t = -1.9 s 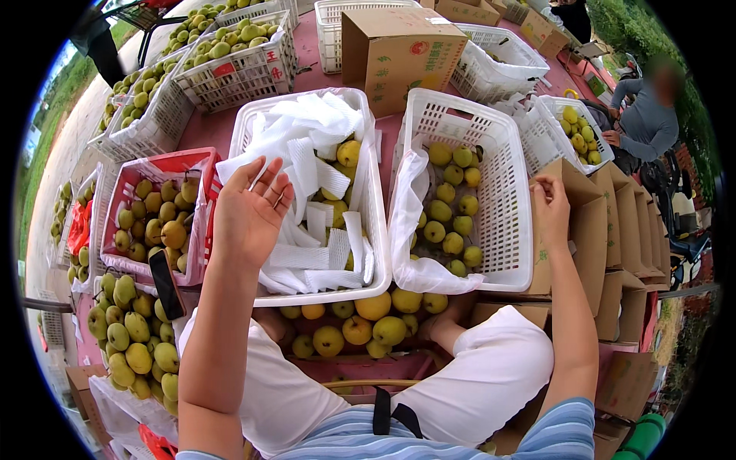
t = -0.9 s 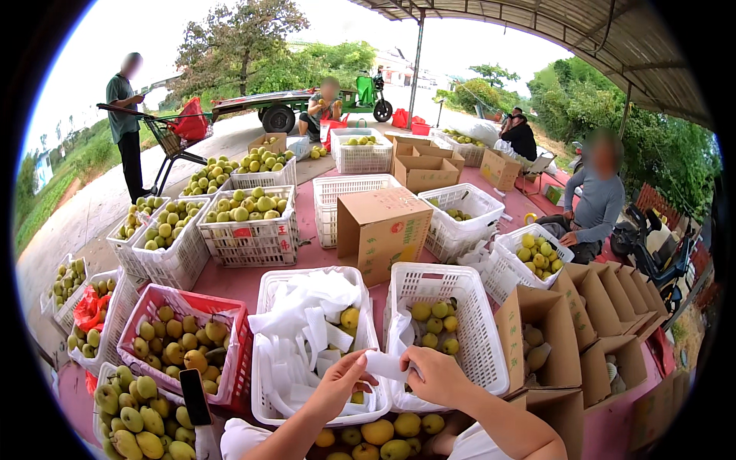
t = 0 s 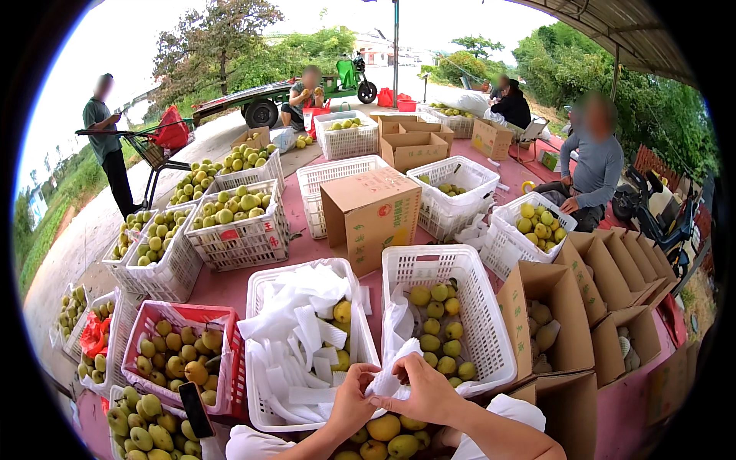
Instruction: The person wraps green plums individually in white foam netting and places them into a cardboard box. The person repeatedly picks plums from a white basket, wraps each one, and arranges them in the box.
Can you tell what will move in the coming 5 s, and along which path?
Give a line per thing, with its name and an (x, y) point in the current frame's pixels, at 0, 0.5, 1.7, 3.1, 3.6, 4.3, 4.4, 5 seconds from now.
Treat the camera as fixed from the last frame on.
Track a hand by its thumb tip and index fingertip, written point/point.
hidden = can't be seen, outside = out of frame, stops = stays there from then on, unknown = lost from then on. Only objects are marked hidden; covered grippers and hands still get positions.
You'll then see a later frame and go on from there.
white foam net sleeve: (386, 382) (392, 392) (381, 402) (333, 396) (372, 356) (418, 408) (417, 410) (407, 400)
green plum: (467, 370) (467, 370) (467, 370) (460, 358) (401, 360) (409, 431) (409, 435) (390, 417)
left hand: (380, 390)/(375, 370) (390, 410)/(384, 373) (388, 432)/(392, 425) (354, 416)/(342, 409) (393, 375)/(390, 360) (380, 443)/(409, 399) (384, 448)/(411, 403) (362, 422)/(398, 390)
right hand: (378, 398)/(400, 372) (404, 390)/(402, 374) (384, 398)/(384, 391) (465, 373)/(461, 359) (405, 339)/(401, 361) (390, 378)/(373, 401) (386, 379)/(372, 405) (394, 373)/(374, 393)

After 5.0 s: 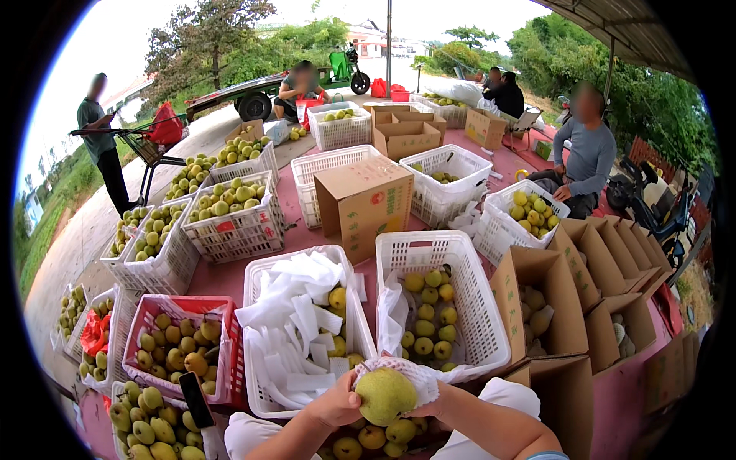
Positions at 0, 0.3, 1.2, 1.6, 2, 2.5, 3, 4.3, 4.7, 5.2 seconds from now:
white foam net sleeve: (400, 375) (382, 353) (388, 358) (456, 363) (534, 346) hidden hidden hidden hidden hidden
green plum: (385, 394) (386, 374) (391, 360) (464, 362) (532, 350) hidden hidden hidden hidden hidden
white foam net sleeve: hidden hidden hidden hidden hidden hidden (327, 366) (301, 335) (371, 342) (382, 351)
left hand: (358, 400)/(393, 370) (386, 383)/(388, 354) (373, 359)/(397, 349) (407, 407)/(431, 378) (352, 367)/(365, 369) (371, 379)/(390, 355) (387, 403)/(383, 351) (305, 346)/(297, 331) (350, 339)/(355, 328) (372, 361)/(368, 339)
right hand: (389, 354)/(369, 373) (405, 338)/(403, 343) (387, 386)/(385, 341) (464, 370)/(464, 348) (525, 337)/(533, 333) (486, 278)/(485, 272) (339, 363)/(332, 357) (322, 346)/(327, 338) (385, 351)/(386, 338) (389, 351)/(391, 345)

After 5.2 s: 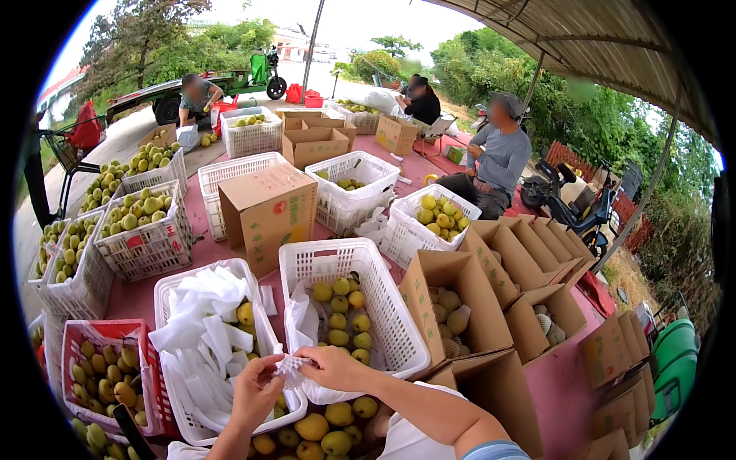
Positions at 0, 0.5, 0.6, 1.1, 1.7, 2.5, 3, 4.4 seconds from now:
white foam net sleeve: (292, 368) (300, 407) (297, 404) (266, 344) (240, 341) (230, 363) (223, 377) hidden
left hand: (284, 379)/(276, 357) (314, 406)/(297, 391) (299, 408)/(282, 398) (237, 374)/(263, 367) (231, 348)/(233, 331) (233, 371)/(225, 352) (207, 367)/(223, 361) (205, 413)/(208, 408)
right hand: (298, 368)/(301, 361) (296, 392)/(303, 398) (297, 385)/(304, 388) (278, 390)/(282, 381) (474, 352)/(500, 333) outside (447, 308)/(446, 298) (322, 318)/(328, 297)

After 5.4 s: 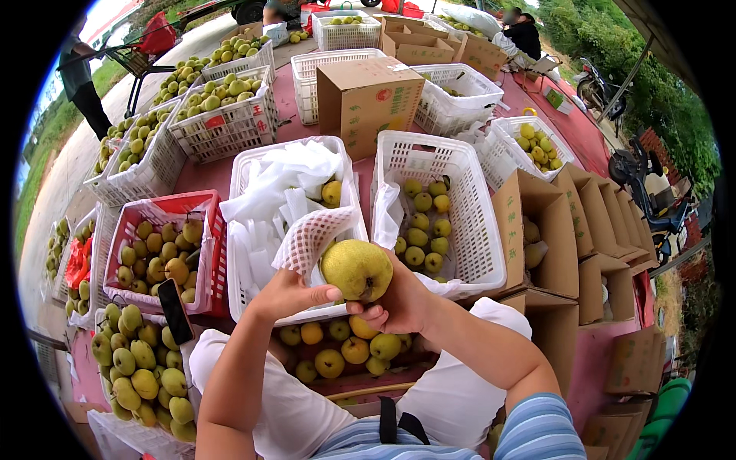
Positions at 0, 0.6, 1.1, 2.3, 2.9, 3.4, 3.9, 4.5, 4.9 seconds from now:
white foam net sleeve: (308, 238) (336, 244) (330, 269) (289, 271) hidden hidden hidden (314, 233) (362, 226)
large yellow-green plum: (357, 270) (373, 257) (366, 280) hidden hidden hidden hidden hidden hidden
green plum: (413, 186) (413, 186) (413, 186) (413, 186) (413, 186) (413, 186) (407, 222) (428, 179) (383, 254)
green plum with stem: (437, 189) (437, 189) (437, 189) (437, 189) (431, 190) (422, 189) (424, 217) (415, 193) (368, 309)
left hand: (337, 281)/(329, 234) (367, 284)/(358, 237) (370, 309)/(356, 257) (310, 296)/(302, 261) unknown
right hand: (378, 241)/(344, 280) (395, 237)/(355, 277) (391, 256)/(360, 296) (448, 217)/(452, 211) (430, 187)/(443, 181) (400, 199)/(417, 185) (396, 221)/(415, 216) (446, 172)/(416, 182) (414, 235)/(356, 269)

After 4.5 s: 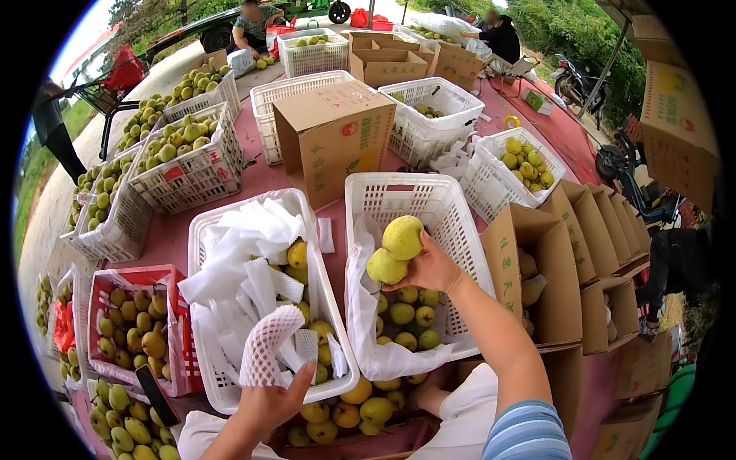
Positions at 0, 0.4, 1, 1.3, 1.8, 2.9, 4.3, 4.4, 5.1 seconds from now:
white foam net sleeve: (268, 344) (314, 359) (347, 402) (345, 434) (337, 414) (404, 400) hidden hidden hidden
green plum: (403, 237) (341, 422) outside outside outside (456, 429) hidden hidden hidden
green plum with stem: (386, 266) (335, 450) (392, 456) (404, 459) outside (448, 455) (463, 385) (448, 406) (371, 415)
left hand: (311, 371)/(291, 332) (369, 417)/(351, 349) (263, 424)/(333, 378) (275, 445)/(343, 397) (270, 457)/(318, 384) outside/(334, 338) (243, 322)/(238, 308) (250, 332)/(246, 318) (288, 340)/(284, 331)
right hand: (424, 232)/(388, 243) (382, 358)/(320, 387) (384, 408)/(347, 417) (387, 420)/(337, 426) (426, 423)/(355, 406) (448, 410)/(399, 378) (482, 310)/(450, 319) (465, 328)/(433, 337) (362, 370)/(345, 380)

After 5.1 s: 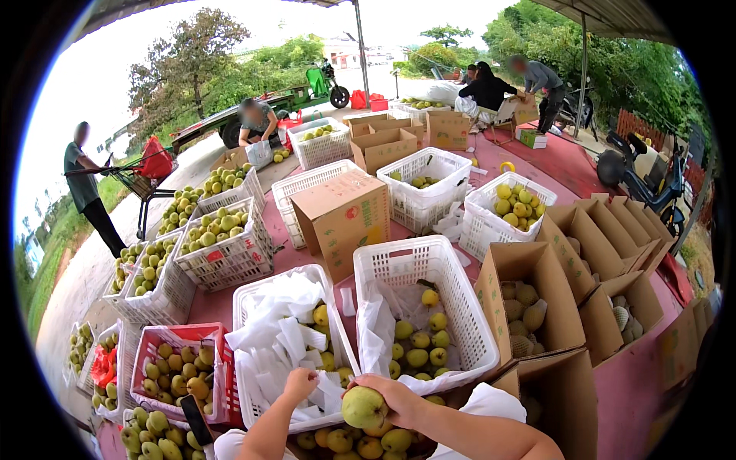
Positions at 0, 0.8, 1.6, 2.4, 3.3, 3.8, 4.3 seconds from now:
green plum with stem: (363, 407) (375, 412) (379, 404) (364, 358) (353, 398) (336, 364) (330, 349)
white foam net sleeve: (325, 389) (341, 385) (344, 379) (352, 338) (381, 382) (358, 354) (333, 345)
left hand: (319, 382)/(316, 376) (330, 395)/(335, 386) (348, 388)/(346, 386) (371, 386)/(355, 342) (326, 405)/(363, 376) (328, 373)/(328, 347) (319, 355)/(320, 337)
right hand: (361, 378)/(350, 387) (355, 392)/(360, 398) (361, 380)/(366, 385) (359, 362)/(376, 332) (367, 352)/(349, 368) (362, 369)/(362, 352) (348, 410)/(334, 395)

